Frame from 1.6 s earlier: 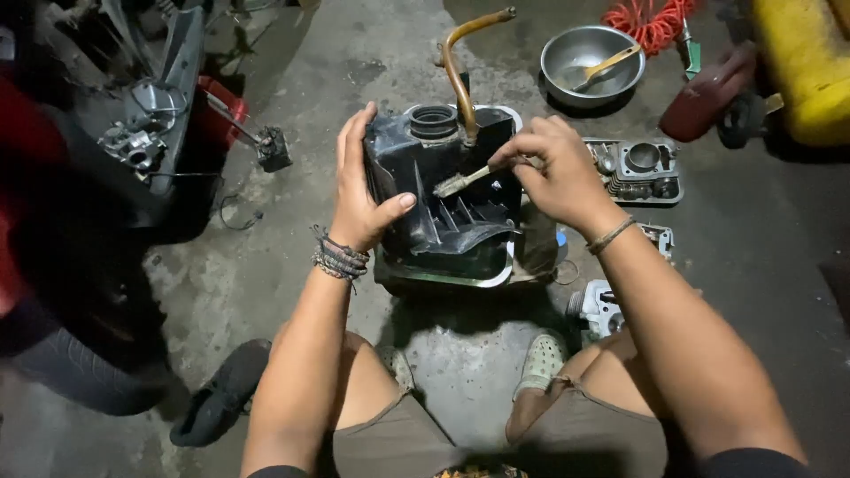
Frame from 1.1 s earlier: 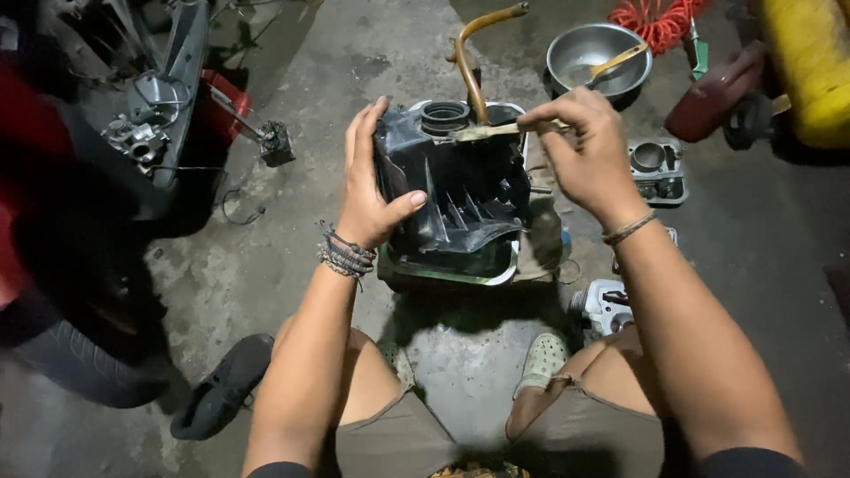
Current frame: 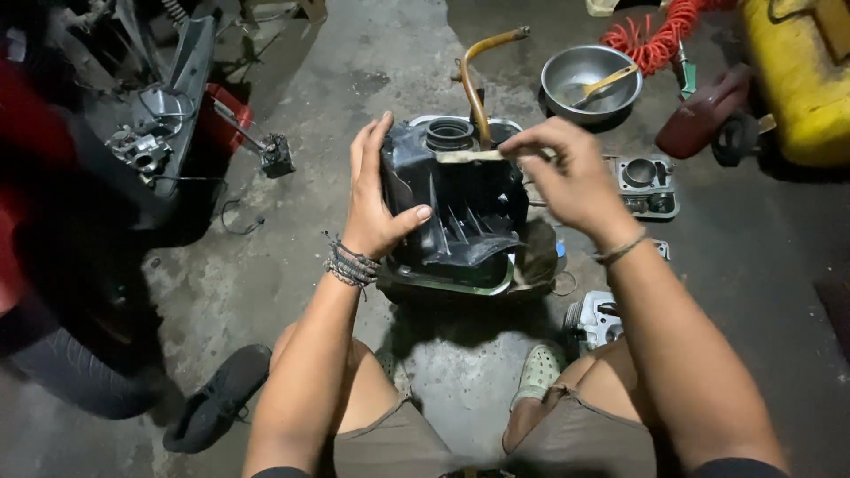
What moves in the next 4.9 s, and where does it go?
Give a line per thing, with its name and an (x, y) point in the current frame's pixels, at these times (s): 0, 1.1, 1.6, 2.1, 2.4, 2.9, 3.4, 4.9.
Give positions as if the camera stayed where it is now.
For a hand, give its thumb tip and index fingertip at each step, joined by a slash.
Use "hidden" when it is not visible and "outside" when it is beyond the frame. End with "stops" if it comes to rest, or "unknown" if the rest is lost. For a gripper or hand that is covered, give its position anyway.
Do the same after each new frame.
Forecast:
black plastic airbox with orange hose: (456, 194) (451, 201) (460, 198) (458, 193) (460, 192) (462, 198) (475, 198) (451, 199)
pale toothbrush: (483, 155) (499, 181) (493, 195) (497, 226) (513, 230) (546, 190) (524, 242) (501, 268)
left hand: (435, 220)/(390, 119) (416, 215)/(390, 124) (436, 222)/(406, 122) (443, 215)/(400, 119) (449, 216)/(402, 120) (442, 225)/(407, 124) (440, 232)/(415, 128) (413, 214)/(399, 141)
right hand: (521, 158)/(504, 150) (540, 171)/(522, 165) (541, 172)/(515, 174) (545, 223)/(519, 217) (569, 228)/(553, 229) (575, 192)/(592, 170) (563, 250)/(557, 241) (535, 316)/(513, 291)

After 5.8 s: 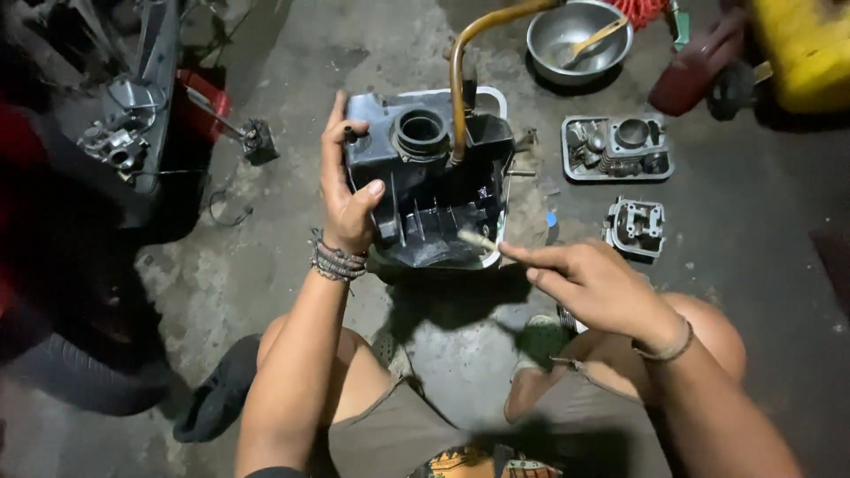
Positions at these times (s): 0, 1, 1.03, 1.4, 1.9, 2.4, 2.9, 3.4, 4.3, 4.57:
pale toothbrush: (493, 246) (493, 211) (494, 212) (492, 211) (497, 217) (495, 206) (503, 216) (496, 196) (494, 193) (491, 201)
left hand: (383, 185)/(366, 125) (388, 172)/(364, 118) (387, 171)/(363, 118) (384, 168)/(363, 119) (387, 173)/(365, 120) (391, 173)/(365, 122) (390, 171)/(362, 121) (387, 168)/(359, 120) stops
right hand: (525, 265)/(497, 249) (513, 249)/(499, 224) (513, 250)/(499, 224) (519, 254)/(503, 226) (522, 256)/(505, 232) (521, 250)/(503, 222) (528, 257)/(512, 230) (516, 242)/(503, 215) (520, 237)/(498, 198) (519, 239)/(498, 204)

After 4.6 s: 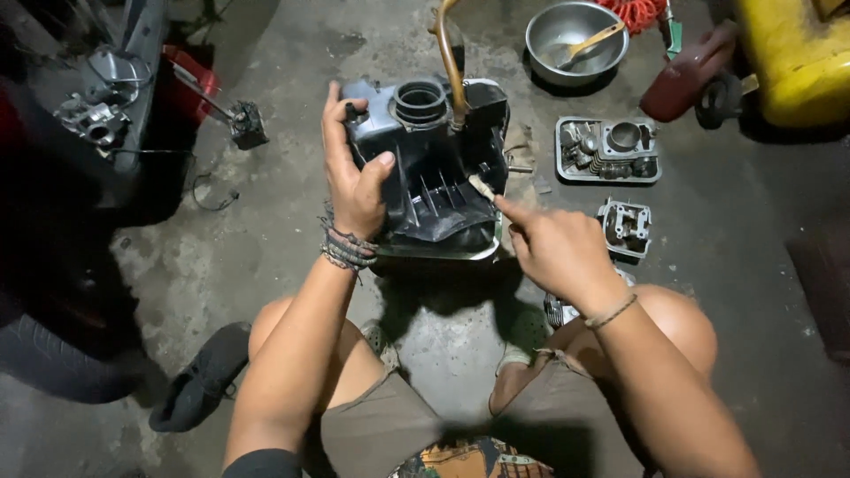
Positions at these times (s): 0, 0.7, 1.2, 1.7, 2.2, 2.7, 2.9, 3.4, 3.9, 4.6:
pale toothbrush: (491, 197) (494, 204) (504, 206) (493, 204) (478, 198) (478, 209) (484, 211) (480, 210) (505, 213) (512, 217)
left hand: (387, 154)/(366, 107) (391, 160)/(366, 108) (393, 161)/(367, 110) (389, 159)/(364, 107) (387, 163)/(364, 109) (392, 163)/(366, 109) stops
right hand: (518, 236)/(498, 200) (519, 245)/(502, 222) (528, 247)/(516, 223) (517, 238)/(499, 218) (509, 221)/(487, 202) (512, 237)/(488, 219) (510, 236)/(495, 220) (510, 249)/(488, 220) (530, 230)/(516, 219) (533, 248)/(521, 228)

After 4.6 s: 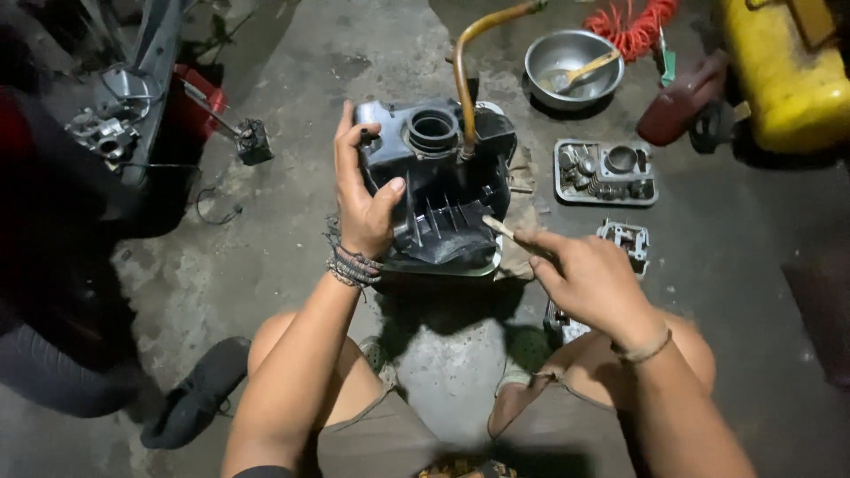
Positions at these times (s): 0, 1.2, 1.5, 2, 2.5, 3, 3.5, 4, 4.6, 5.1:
pale toothbrush: (513, 235) (530, 240) (511, 240) (497, 252) (504, 260) (505, 234) (494, 240) (523, 237) (505, 212) (515, 233)
left hand: (403, 182)/(377, 129) (402, 187)/(380, 130) (410, 203)/(391, 139) (408, 202)/(389, 140) (404, 200)/(386, 141) (407, 201)/(386, 140) (406, 198)/(385, 137) (407, 194)/(384, 135) (408, 188)/(381, 131) (402, 181)/(380, 129)
right hand: (533, 265)/(521, 246) (545, 276)/(533, 257) (531, 278)/(519, 254) (515, 293)/(505, 269) (530, 301)/(515, 274) (526, 275)/(514, 246) (516, 279)/(499, 254) (546, 267)/(533, 246) (529, 255)/(509, 228) (552, 264)/(524, 232)

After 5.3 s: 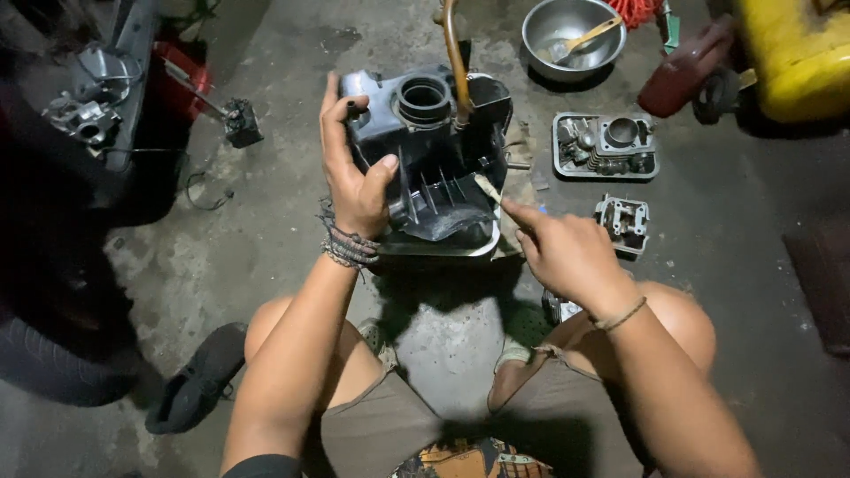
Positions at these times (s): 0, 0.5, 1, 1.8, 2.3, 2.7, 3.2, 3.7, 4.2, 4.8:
pale toothbrush: (498, 198) (512, 186) (511, 149) (504, 161) (524, 137) (503, 160) (508, 135) (507, 180) (507, 157) (528, 180)
left hand: (391, 154)/(366, 100) (384, 142)/(357, 95) (389, 136)/(357, 98) (394, 139)/(358, 98) (394, 141)/(360, 99) (400, 142)/(357, 95) (399, 143)/(358, 98) (394, 144)/(358, 100) (379, 144)/(355, 95) (361, 138)/(345, 83)
right hand: (522, 237)/(505, 199) (534, 217)/(518, 189) (536, 187)/(516, 156) (540, 188)/(511, 165) (549, 169)/(521, 150) (530, 191)/(510, 166) (537, 173)/(513, 141) (542, 205)/(514, 184) (532, 185)/(512, 160) (556, 160)/(551, 171)

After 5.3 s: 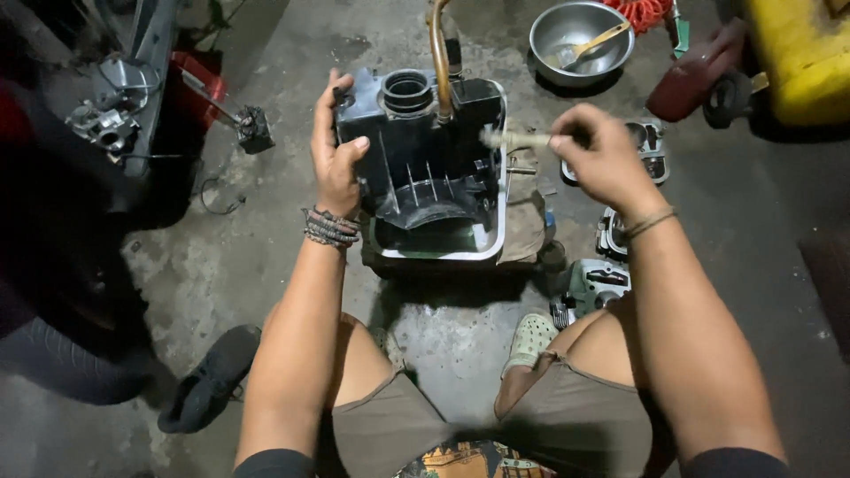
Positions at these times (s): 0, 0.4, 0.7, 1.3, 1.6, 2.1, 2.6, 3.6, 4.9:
pale toothbrush: (529, 139) (504, 176) (490, 142) (472, 148) (460, 147) (471, 116) (448, 146) (498, 159) (476, 208)
left hand: (362, 135)/(347, 83) (358, 135)/(339, 81) (361, 136)/(342, 81) (371, 137)/(349, 79) (376, 138)/(352, 83) (376, 132)/(354, 84) (371, 130)/(346, 83) (379, 138)/(362, 86) (391, 153)/(366, 100)
right hand: (552, 140)/(552, 136) (529, 165)/(526, 172) (514, 136)/(527, 138) (494, 140)/(498, 136) (491, 137)/(492, 133) (503, 119)/(503, 118) (474, 141)/(478, 137) (529, 152)/(535, 153) (502, 225)/(473, 202)

